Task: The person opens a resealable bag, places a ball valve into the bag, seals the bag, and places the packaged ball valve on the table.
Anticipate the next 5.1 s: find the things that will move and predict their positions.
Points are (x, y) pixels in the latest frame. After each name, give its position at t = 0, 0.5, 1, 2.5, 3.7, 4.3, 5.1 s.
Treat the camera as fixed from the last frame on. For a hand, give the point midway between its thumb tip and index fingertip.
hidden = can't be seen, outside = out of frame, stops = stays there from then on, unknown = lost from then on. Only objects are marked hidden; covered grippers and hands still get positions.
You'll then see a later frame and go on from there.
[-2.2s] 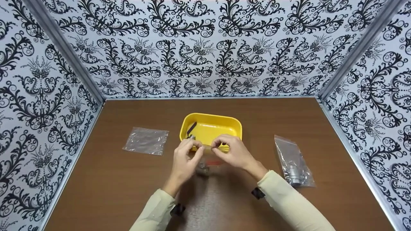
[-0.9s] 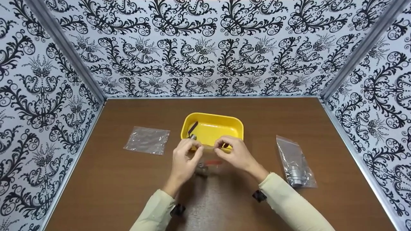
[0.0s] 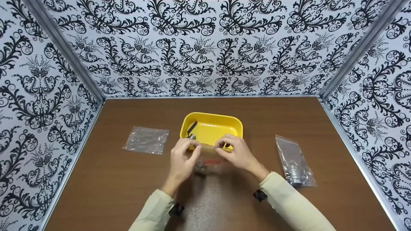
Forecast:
left hand: (201, 148) (201, 147) (202, 147) (199, 147) (199, 146) (199, 146) (193, 145)
right hand: (216, 150) (218, 150) (219, 150) (222, 151) (227, 151) (229, 151) (230, 144)

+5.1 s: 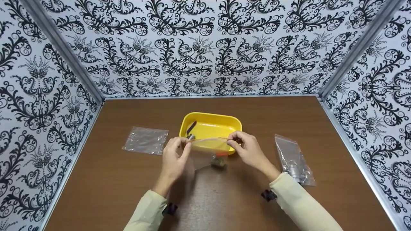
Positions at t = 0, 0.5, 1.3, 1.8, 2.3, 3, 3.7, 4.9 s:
left hand: (192, 145) (220, 147) (218, 146) (214, 146) (209, 147) (200, 147) (196, 146) (192, 148)

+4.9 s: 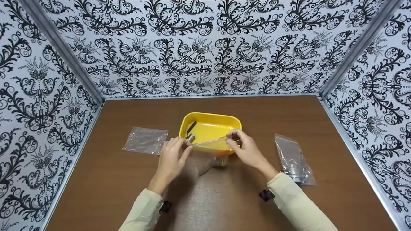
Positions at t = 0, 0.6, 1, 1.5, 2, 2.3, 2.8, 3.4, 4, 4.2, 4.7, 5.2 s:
clear zip bag with red-handled ball valve: (209, 157) (208, 160) (209, 162) (233, 168) (255, 165) (252, 169) (249, 170) (259, 160) (259, 167) (259, 169) (258, 172) (258, 176)
left hand: (192, 148) (191, 145) (188, 145) (191, 147) (191, 149) (191, 151) (191, 152) (192, 154) (194, 156) (198, 157) (208, 161) (206, 165)
right hand: (227, 142) (217, 158) (221, 155) (245, 156) (266, 156) (262, 160) (261, 166) (273, 161) (270, 167) (268, 167) (268, 171) (269, 172)

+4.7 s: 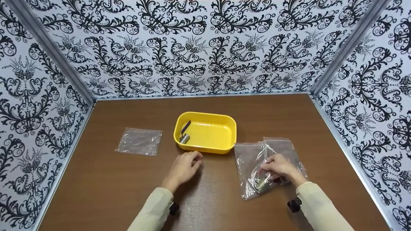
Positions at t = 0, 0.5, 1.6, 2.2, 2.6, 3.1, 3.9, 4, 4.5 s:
left hand: (203, 161) (202, 164) (200, 167) (198, 168) (196, 167) (182, 159) (160, 153) (158, 151) (157, 151)
right hand: (262, 169) (264, 170) (266, 170) (264, 167) (267, 163) (254, 146) (206, 162) (202, 164) (195, 167)

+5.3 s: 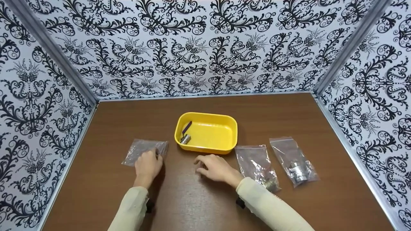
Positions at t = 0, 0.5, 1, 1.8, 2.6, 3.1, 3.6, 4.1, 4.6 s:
empty clear zip bag: (146, 151) (150, 159) (168, 161) (186, 154) (187, 155) (186, 154) (184, 164) (191, 162) (197, 165)
left hand: (159, 157) (164, 160) (181, 166) (201, 168) (202, 166) (202, 165) (202, 168) (199, 169) (194, 163)
right hand: (196, 168) (194, 170) (187, 172) (203, 170) (206, 171) (207, 168) (208, 158) stops

